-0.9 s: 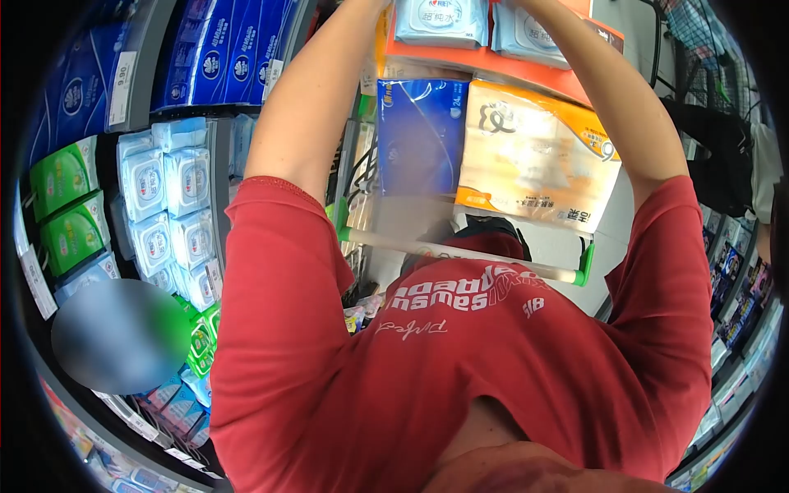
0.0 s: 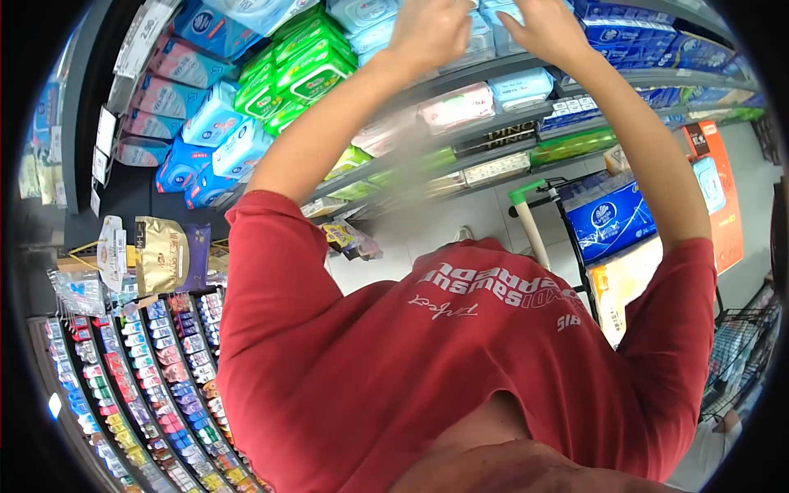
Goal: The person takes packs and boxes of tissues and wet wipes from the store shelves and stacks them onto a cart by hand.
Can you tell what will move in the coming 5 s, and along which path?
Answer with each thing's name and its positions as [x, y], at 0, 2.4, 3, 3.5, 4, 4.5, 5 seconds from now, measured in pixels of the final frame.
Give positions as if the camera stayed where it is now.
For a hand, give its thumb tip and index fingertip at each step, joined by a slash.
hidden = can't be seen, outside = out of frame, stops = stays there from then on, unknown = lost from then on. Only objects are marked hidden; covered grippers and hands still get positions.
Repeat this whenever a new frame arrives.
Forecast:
small pale blue wipes pack: [459, 22] [706, 211] hidden hidden hidden hidden hidden
small pale blue wipes pack: [515, 18] [712, 250] [725, 241] stops
green wet wipes pack: hidden hidden hidden [304, 75] [297, 82] [540, 148] [663, 264]
left hand: [468, 22]/[469, 8] [721, 224]/[729, 219] [650, 134]/[653, 131] [319, 84]/[295, 58] [307, 95]/[285, 70] [520, 157]/[533, 124] [664, 261]/[666, 233]
right hand: [505, 16]/outside [726, 248]/[729, 256] [701, 136]/[703, 128] [395, 59]/[383, 22] [326, 79]/[307, 61] [539, 173]/[558, 142] [665, 269]/[675, 272]

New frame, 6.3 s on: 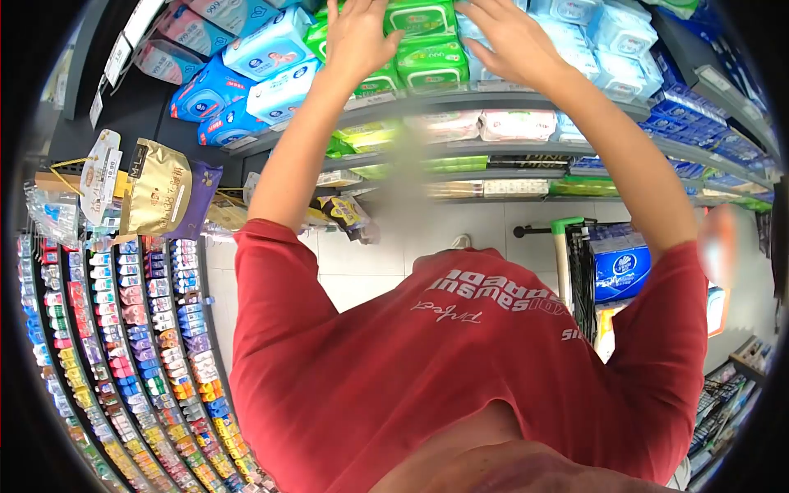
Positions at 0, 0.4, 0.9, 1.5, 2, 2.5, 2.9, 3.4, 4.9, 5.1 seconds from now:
green wet wipes pack: [401, 18] [411, 11] [550, 169] [619, 315] [624, 324] [631, 309] stops
green wet wipes pack: hidden hidden hidden hidden hidden hidden [353, 40] [345, 52] [656, 345] [655, 346]
left hand: [397, 28]/outside [396, 23]/outside [567, 190]/[583, 161] [637, 324]/[648, 299] [637, 307]/[642, 287] [551, 134]/[553, 120] [337, 44]/[325, 24] [337, 65]/[328, 44] [654, 355]/[674, 353] [650, 346]/[662, 340]
right hand: [476, 38]/[469, 11] [441, 16]/outside [588, 210]/[608, 187] [640, 334]/[651, 334] [644, 341]/[657, 353] [613, 220]/[618, 222] [401, 50]/[391, 27] [363, 45]/[349, 22] [657, 368]/[665, 375] [622, 374]/[635, 374]

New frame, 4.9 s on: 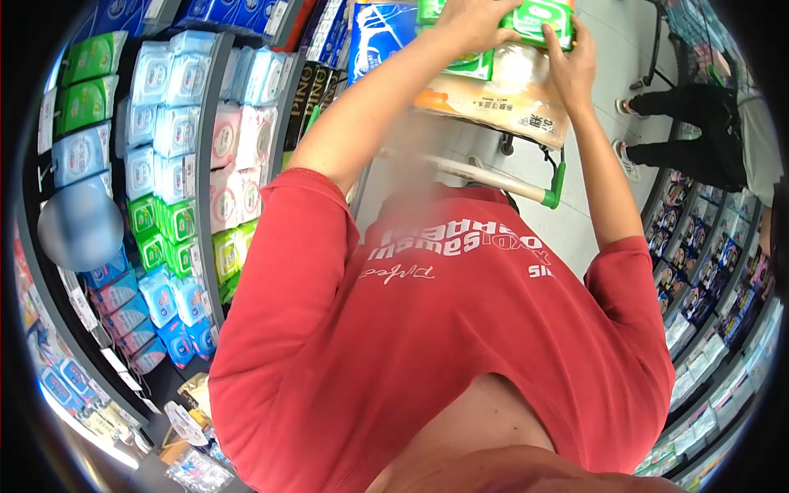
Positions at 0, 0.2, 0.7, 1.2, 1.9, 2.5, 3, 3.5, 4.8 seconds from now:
shopping cart with green-tipped handle: [469, 92] [469, 92] [446, 64] [384, 77] [355, 101] stops
green wet wipes pack: [539, 20] [443, 40] stops
green wet wipes pack: hidden hidden hidden [144, 265] [152, 253] [150, 256] [254, 160] [446, 126] [406, 107]
left hand: [511, 32]/outside [467, 43]/[460, 22] [269, 177]/[264, 174] [158, 253]/[151, 251] [157, 261]/[138, 255] [152, 261]/[142, 257] [262, 174]/[245, 146] [433, 127]/[419, 91] [154, 453]/[158, 436]
right hand: [544, 30]/[569, 17] [503, 98]/[512, 76] [397, 157]/[401, 148] [363, 171]/[361, 164] [159, 254]/[151, 248] [153, 247]/[142, 253] [274, 173]/[262, 135] [468, 132]/[490, 109] [342, 166]/[359, 175]

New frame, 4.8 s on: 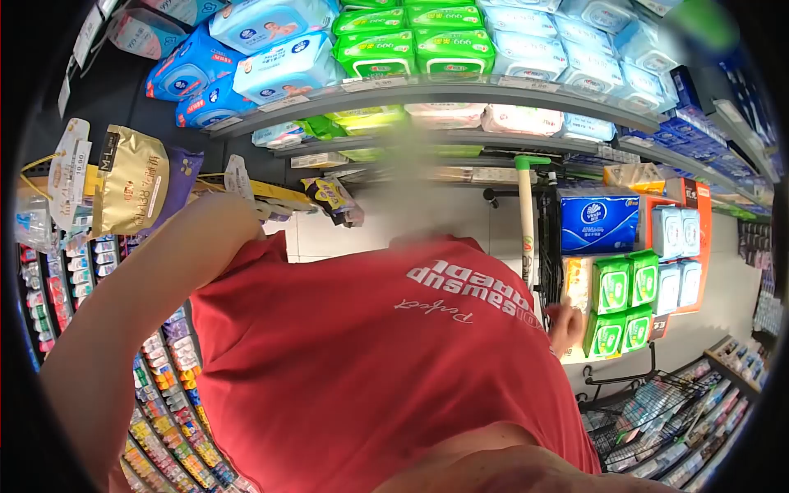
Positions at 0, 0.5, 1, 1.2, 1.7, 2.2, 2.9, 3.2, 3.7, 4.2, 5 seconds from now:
shopping cart with green-tipped handle: [604, 265] [604, 265] [604, 265] [604, 265] [604, 265] [604, 265] [604, 265] [604, 265] [604, 265] [604, 265] [586, 286]
light blue baby wipes pack: [271, 20] [271, 20] [277, 22] [275, 13] [290, 10] [312, 54] [559, 213] [607, 210] [607, 226] [594, 231] [593, 235]
right hand: [567, 300]/[558, 310] [495, 144]/[507, 156] [298, 30]/outside [278, 26]/outside [286, 24]/outside [372, 95]/[409, 34] [603, 230]/[596, 230] [642, 209]/[643, 206] [629, 210]/[634, 198] [617, 203]/[627, 202] [611, 210]/[625, 215]

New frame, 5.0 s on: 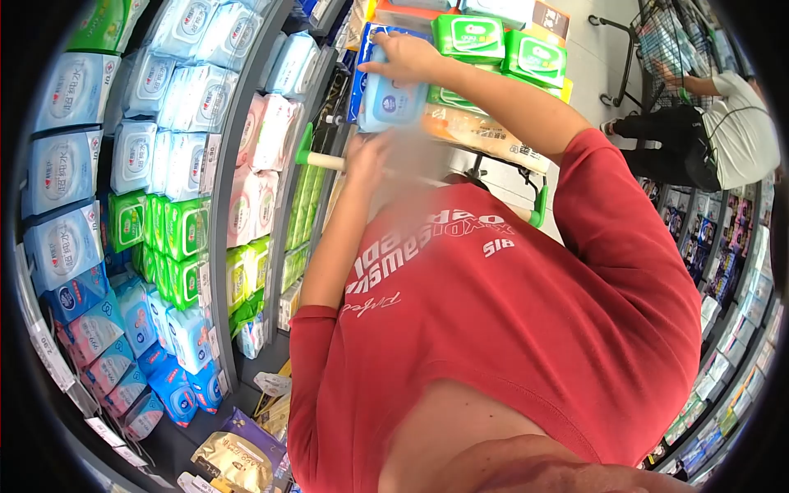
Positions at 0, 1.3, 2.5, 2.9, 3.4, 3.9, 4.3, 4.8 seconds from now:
shopping cart with green-tipped handle: [450, 117] [452, 99] stops
bright blue large wipes pack: [176, 393] [176, 393] [174, 390] [186, 392] [276, 211] [476, 59] [492, 54] [497, 49]
left hand: [388, 131]/[381, 126] [185, 351]/[166, 366] [191, 402]/[187, 401] [204, 399]/[197, 400] [232, 257]/[207, 240] [436, 61]/[411, 26] [463, 46]/[440, 15] [415, 69]/[392, 44]
right hand: [362, 69]/[383, 44] [197, 284]/[187, 276] [181, 391]/[156, 374] [200, 394]/[169, 366] [289, 206]/[300, 171] [534, 49]/[524, 57] [538, 48]/[545, 60] [537, 46]/[563, 30]

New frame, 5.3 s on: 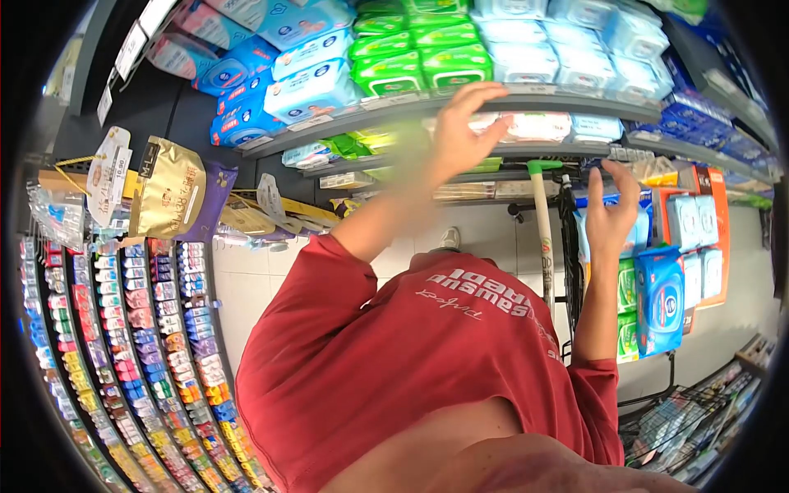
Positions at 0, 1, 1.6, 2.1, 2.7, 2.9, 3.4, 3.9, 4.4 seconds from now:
light blue baby wipes pack: [311, 54] [311, 54] [310, 56] [258, 77] [565, 152] [676, 202] [711, 251] [706, 253] [711, 250]
left hand: [510, 122]/[506, 94] [273, 74]/[258, 63] [298, 112]/[289, 75] [254, 101]/[236, 62] [526, 164]/[569, 95] [660, 201]/[691, 157] [724, 236]/[727, 223] [702, 218]/[701, 201] [578, 222]/[575, 219]
right hand: [596, 173]/[605, 164] [326, 71]/[334, 38] [330, 103]/[325, 63] [297, 88]/[284, 53] [577, 218]/[634, 170] [676, 254]/[713, 228] [725, 271]/[725, 272] [713, 280]/[719, 294] [669, 369]/[665, 364]

